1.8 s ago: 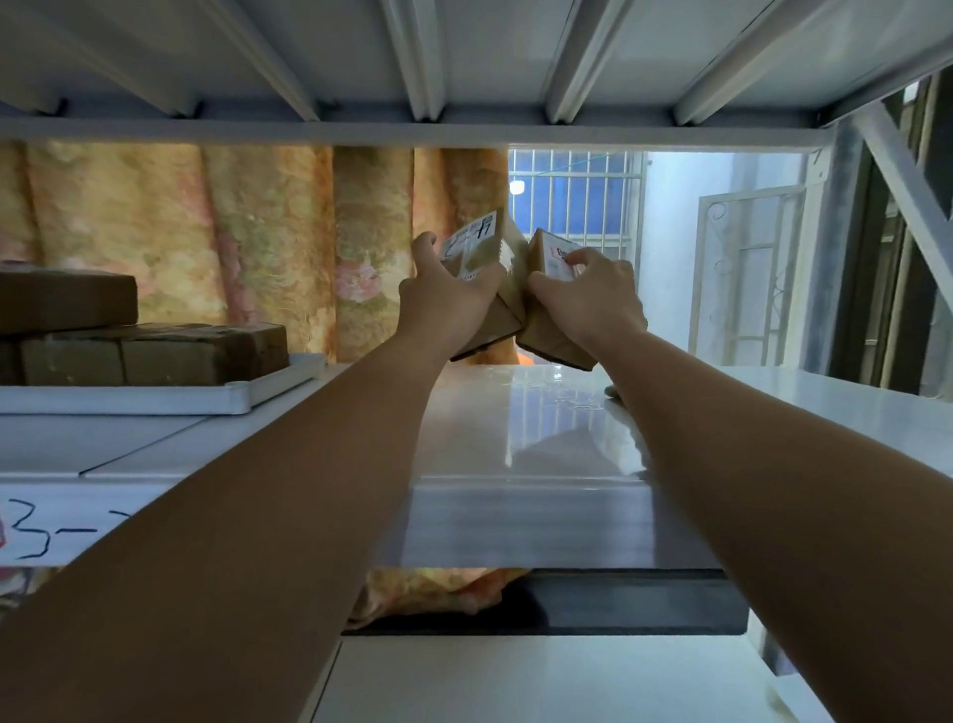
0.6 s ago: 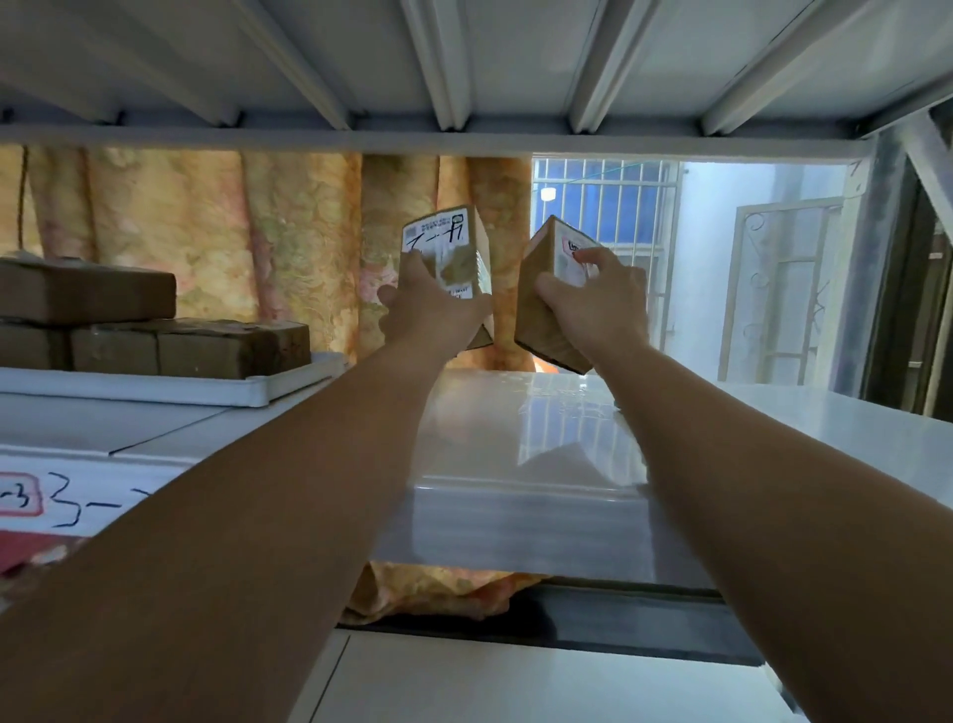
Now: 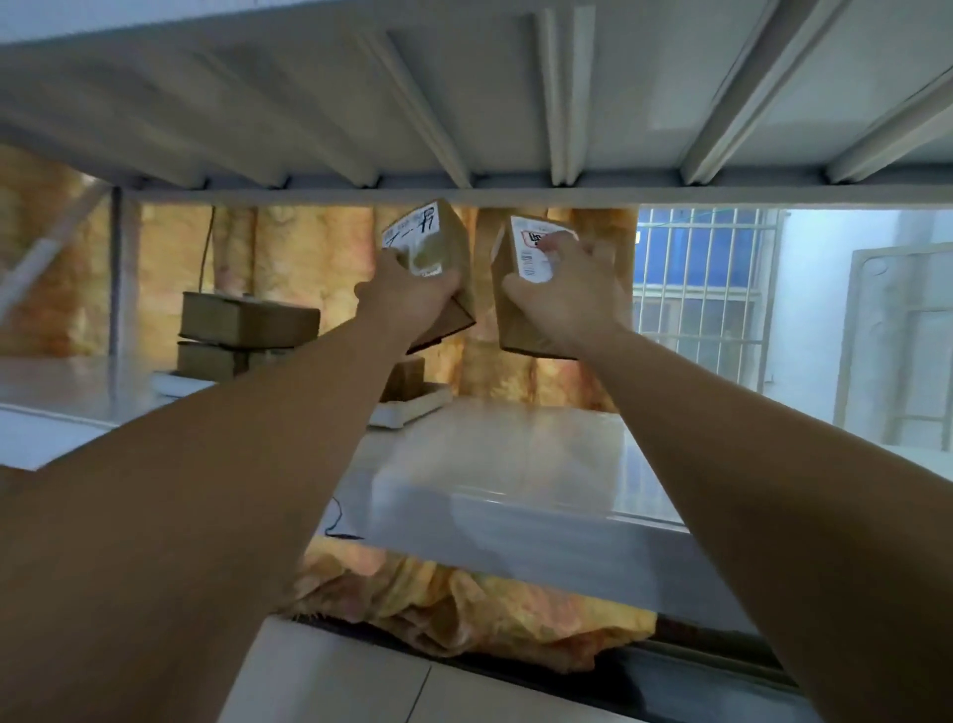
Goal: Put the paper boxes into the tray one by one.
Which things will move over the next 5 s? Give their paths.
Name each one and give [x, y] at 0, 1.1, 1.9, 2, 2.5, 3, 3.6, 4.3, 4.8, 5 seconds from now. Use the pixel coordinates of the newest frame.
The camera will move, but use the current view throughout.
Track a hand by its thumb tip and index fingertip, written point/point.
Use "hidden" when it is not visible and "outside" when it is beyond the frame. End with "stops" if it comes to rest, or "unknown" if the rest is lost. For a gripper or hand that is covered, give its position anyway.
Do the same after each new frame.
brown cardboard box with white label: [432, 265] [321, 337] [305, 332] [305, 334] [307, 330] [313, 333] [300, 329] [286, 326] stops
brown cardboard box with label and handwritten numbers: [539, 286] [402, 332] [389, 341] [389, 344] [381, 339] [380, 339] [374, 341] [388, 337] [371, 332] [371, 332]
left hand: [461, 266]/[401, 251] [352, 306]/[325, 298] [315, 350]/[326, 306] [316, 351]/[328, 310] [314, 351]/[331, 315] [310, 378]/[329, 304] [344, 369]/[345, 311] [362, 333]/[379, 298] [550, 337]/[561, 349] [653, 343]/[663, 360]
right hand: [502, 271]/[540, 235] [343, 288]/[384, 295] [356, 298]/[385, 327] [354, 297]/[390, 328] [335, 295]/[375, 324] [324, 343]/[386, 312] [325, 342]/[374, 320] [390, 305]/[430, 329] [569, 359]/[581, 373] [685, 386]/[706, 383]

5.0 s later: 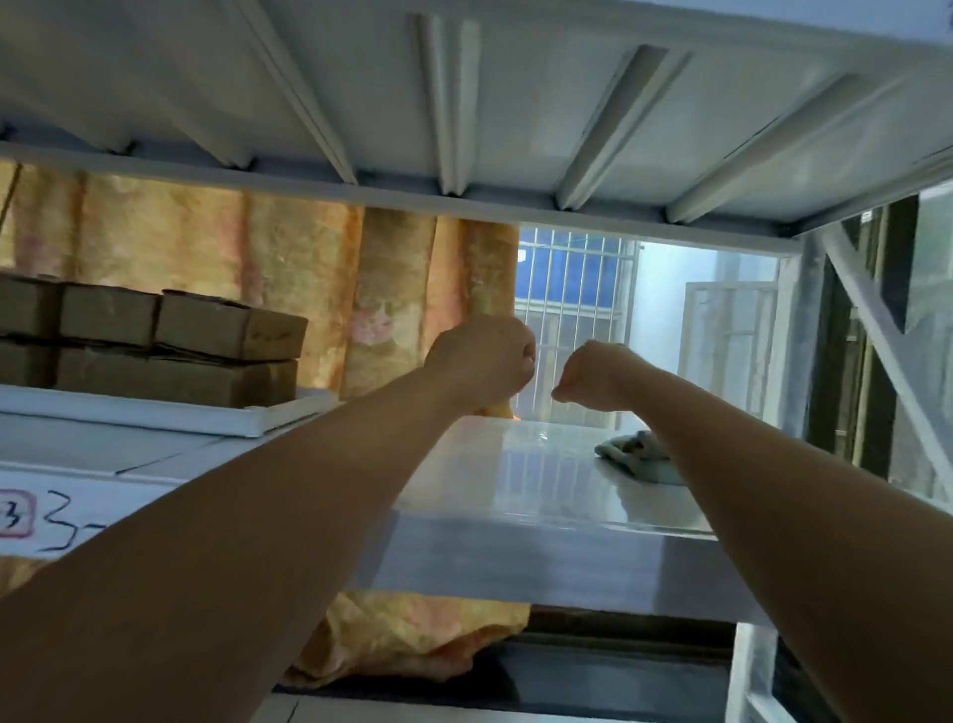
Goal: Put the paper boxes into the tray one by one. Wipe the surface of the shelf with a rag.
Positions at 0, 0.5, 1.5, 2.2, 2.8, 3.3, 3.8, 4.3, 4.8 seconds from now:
green rag: [640, 458] [663, 462] [527, 448] [542, 446] [373, 417] [414, 423] [507, 430] [492, 441] [362, 431]
left hand: [521, 348]/[530, 364] [583, 405]/[585, 419] [469, 467]/[437, 508] [431, 486]/[437, 500] [374, 419]/[383, 397] [379, 435]/[380, 396] [417, 417]/[423, 401] [539, 433]/[518, 427] [385, 423]/[358, 419]
right hand: [550, 389]/[568, 386] [617, 449]/[628, 442] [482, 405]/[496, 434] [553, 443]/[555, 440] [355, 421]/[363, 419] [426, 415]/[434, 421] [491, 414]/[506, 421] [549, 402]/[541, 405] [530, 468]/[532, 471]

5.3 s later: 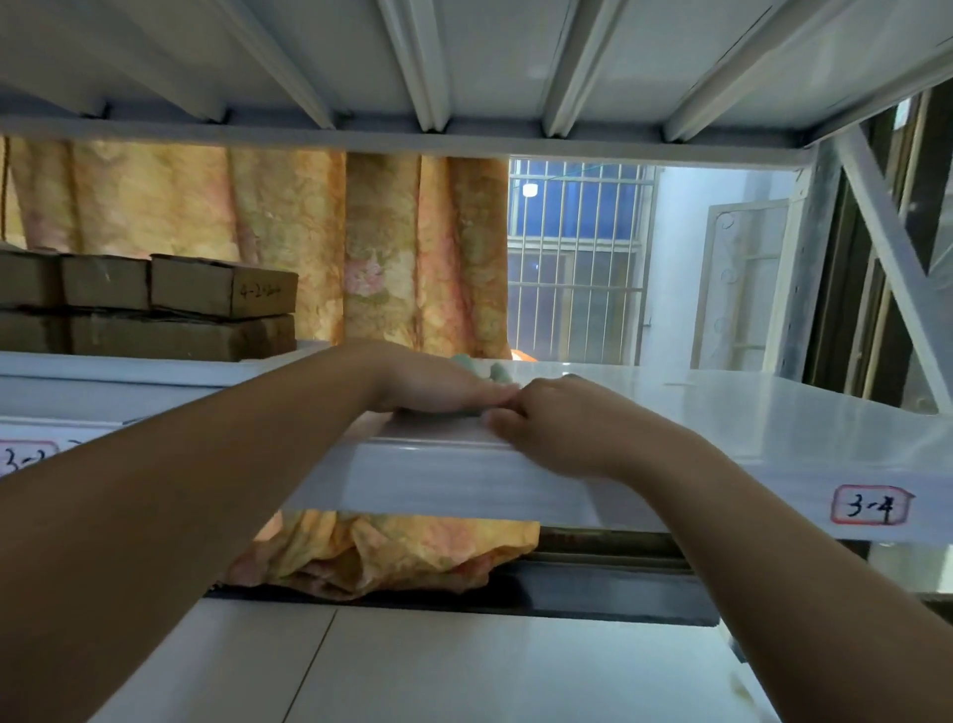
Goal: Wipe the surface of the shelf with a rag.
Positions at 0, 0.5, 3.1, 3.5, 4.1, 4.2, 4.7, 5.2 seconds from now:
green rag: [479, 371] [380, 383] [596, 402] [581, 406] [473, 416] [415, 407] [322, 389] [391, 387]
left hand: [517, 384]/[499, 423] [419, 374]/[383, 372] [604, 416]/[622, 390] [584, 414]/[598, 404] [465, 391]/[437, 436] [397, 390]/[385, 420] [358, 389]/[346, 378] [404, 383]/[372, 386]
right hand: [482, 404]/[496, 425] [480, 431]/[509, 442] unknown

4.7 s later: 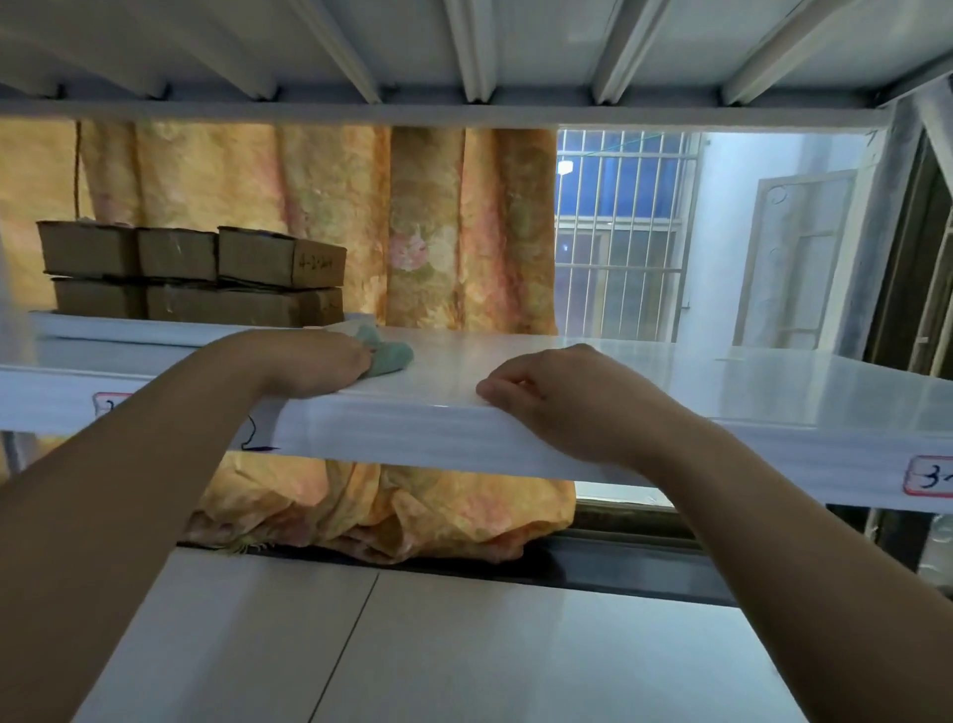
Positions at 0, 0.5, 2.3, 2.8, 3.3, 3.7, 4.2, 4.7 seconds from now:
green rag: [378, 355] [441, 355] hidden [582, 362] [627, 366] [390, 358] [275, 354] [321, 374]
left hand: [415, 353]/[398, 346] [455, 350]/[422, 355] unknown
right hand: [473, 378]/[483, 403] [547, 427]/[567, 401] [744, 406]/[734, 408] [755, 403]/[741, 414] [755, 416]/[736, 412] [752, 397]/[743, 425] [521, 373]/[533, 403] [475, 374]/[485, 418]

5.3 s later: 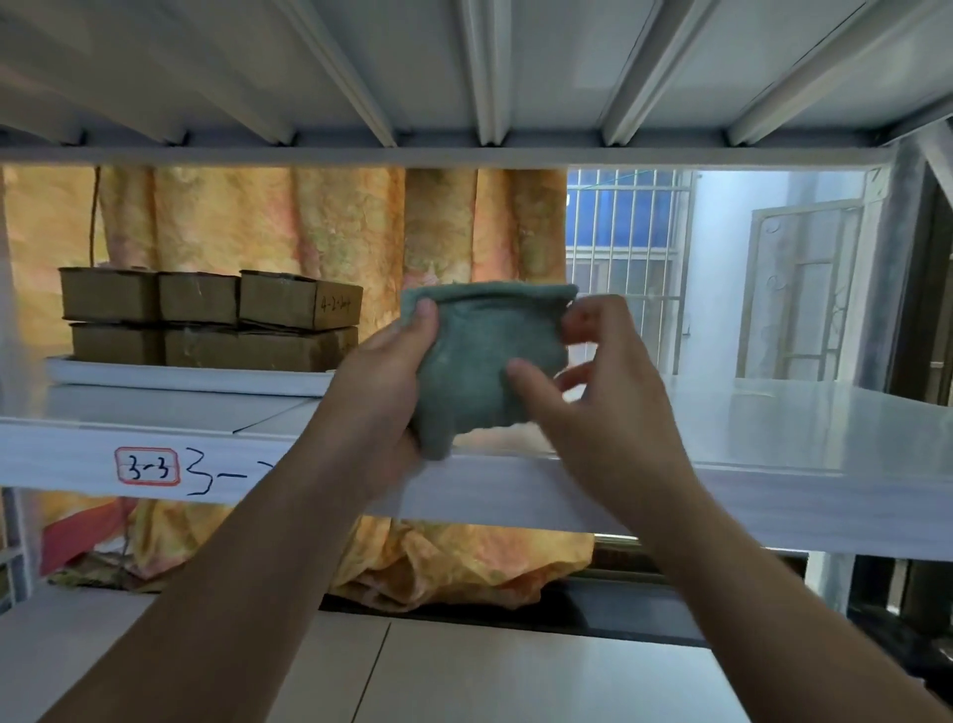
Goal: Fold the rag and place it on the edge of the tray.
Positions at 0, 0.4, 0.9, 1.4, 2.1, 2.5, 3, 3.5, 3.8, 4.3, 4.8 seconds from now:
green rag: [484, 358] [538, 296] [559, 272] [553, 324] [526, 342] [536, 321] [539, 322] [539, 310] [537, 302] [521, 324] [534, 311]
left hand: [432, 300]/[474, 310] [535, 269]/[545, 257] [561, 284]/[567, 222] [520, 348]/[522, 337] [505, 268]/[530, 305] [526, 295]/[542, 298] [516, 284]/[536, 276] [505, 272]/[493, 260] [511, 260]/[506, 260] [508, 258]/[519, 252] [515, 270]/[509, 277]
right hand: [504, 357]/[551, 318] [554, 266]/[554, 253] [595, 209]/[589, 213] [613, 239]/[619, 234] [505, 322]/[508, 332] [540, 294]/[546, 287] [543, 293]/[545, 265] [568, 283]/[572, 261] [569, 269]/[568, 244] [553, 278]/[551, 321] [567, 276]/[567, 264]

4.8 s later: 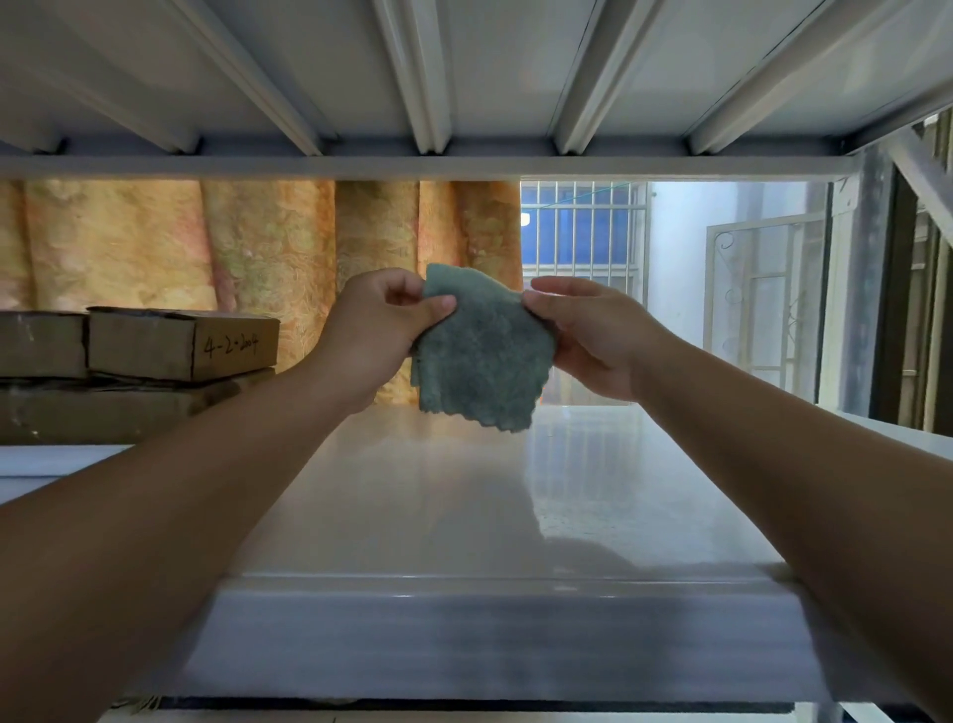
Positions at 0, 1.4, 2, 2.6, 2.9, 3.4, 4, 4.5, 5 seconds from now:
green rag: [481, 347] [488, 314] [489, 314] [467, 360] [399, 322] [117, 377] [147, 417] [148, 429] [154, 433]
left hand: [453, 297]/[445, 306] [435, 305]/[457, 269] [420, 273]/[439, 279] [434, 345]/[439, 309] [360, 297]/[362, 277] [53, 355]/[57, 328] [103, 422]/[64, 421] [98, 425]/[79, 444] [108, 457]/[152, 438]
right hand: [519, 302]/[519, 288] [517, 322]/[491, 289] [553, 290]/[548, 298] [492, 347]/[500, 338] [441, 307]/[444, 307] [166, 360]/[187, 363] [192, 411]/[223, 410] [222, 419]/[230, 416] [167, 403]/[193, 422]

